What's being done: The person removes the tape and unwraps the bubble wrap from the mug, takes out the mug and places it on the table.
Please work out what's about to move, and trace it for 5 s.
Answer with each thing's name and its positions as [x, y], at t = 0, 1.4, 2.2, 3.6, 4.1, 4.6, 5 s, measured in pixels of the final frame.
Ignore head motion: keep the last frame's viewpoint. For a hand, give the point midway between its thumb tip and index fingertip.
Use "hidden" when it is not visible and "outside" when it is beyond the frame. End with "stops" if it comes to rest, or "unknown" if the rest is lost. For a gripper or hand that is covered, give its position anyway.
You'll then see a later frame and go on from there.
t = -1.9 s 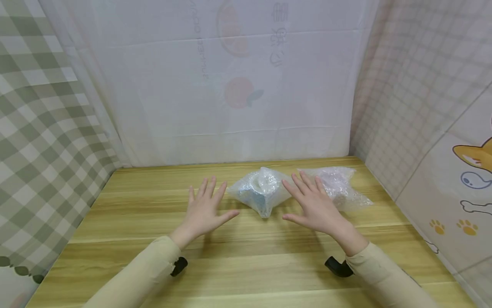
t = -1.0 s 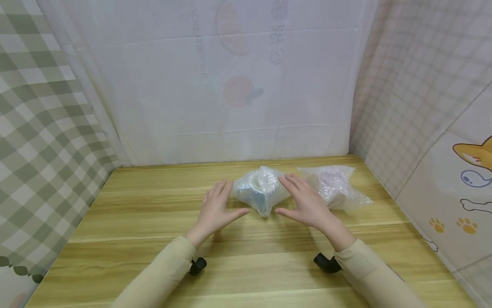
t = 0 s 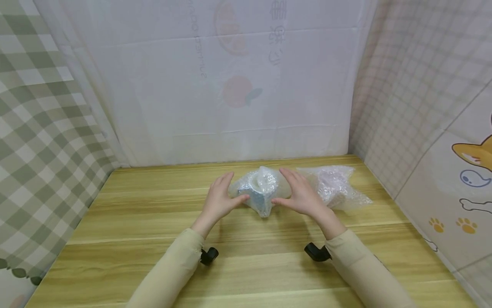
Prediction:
light blue mug: [259, 190] [259, 190] [259, 193] [250, 204] [249, 205] [246, 205] [244, 204]
clear bubble wrap sheet: [262, 191] [262, 191] [261, 194] [253, 205] [251, 207] [248, 206] [247, 206]
left hand: [246, 185] [252, 185] [251, 189] [242, 199] [240, 200] [237, 199] [234, 199]
right hand: [282, 185] [276, 186] [275, 191] [268, 205] [267, 207] [264, 205] [262, 204]

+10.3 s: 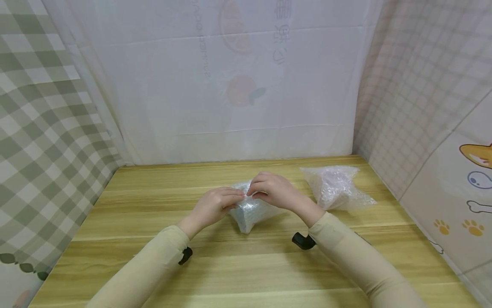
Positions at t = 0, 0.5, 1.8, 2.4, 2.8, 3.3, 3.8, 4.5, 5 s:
right hand: [255, 198] [250, 202] [259, 187] [264, 185] [261, 191] [256, 198] stops

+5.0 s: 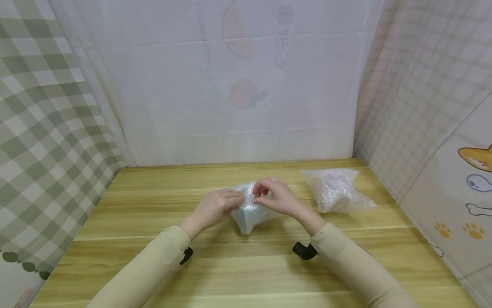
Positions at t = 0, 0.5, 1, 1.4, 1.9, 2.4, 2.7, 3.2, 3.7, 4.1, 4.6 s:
right hand: [258, 200] [257, 201] [256, 203] [258, 202] [266, 194] [271, 188] [269, 190] [268, 191] [263, 184] [262, 186] [261, 197]

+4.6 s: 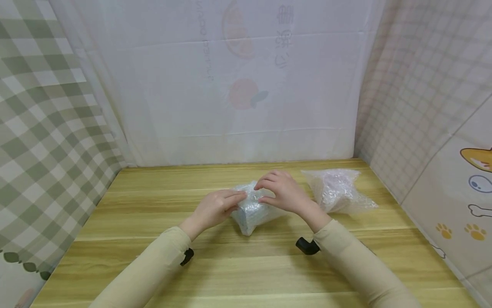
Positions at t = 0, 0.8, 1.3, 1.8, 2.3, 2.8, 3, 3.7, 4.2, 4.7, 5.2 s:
clear bubble wrap sheet: [256, 208] [256, 207] [260, 204] [263, 202] [265, 201] [265, 201] [265, 201] [262, 206] stops
right hand: [261, 198] [262, 192] [272, 178] [285, 170] [290, 171] [292, 167] [285, 166] [258, 193] [254, 197] [253, 199] [258, 195]

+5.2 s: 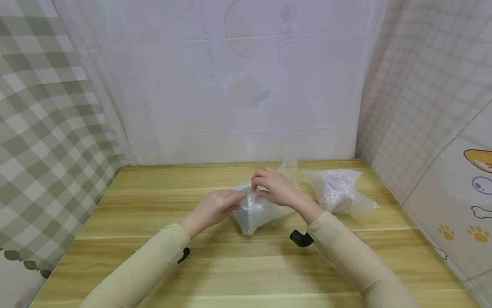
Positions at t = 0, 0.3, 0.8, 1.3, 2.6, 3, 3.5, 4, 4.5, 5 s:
clear bubble wrap sheet: [263, 205] [263, 204] [265, 203] [267, 203] [270, 199] [272, 201] [272, 203] [273, 203] [273, 208] [272, 208]
right hand: [259, 195] [263, 194] [278, 201] [288, 213] [310, 210] [318, 225] [308, 218] [284, 197] [268, 201] [267, 203]

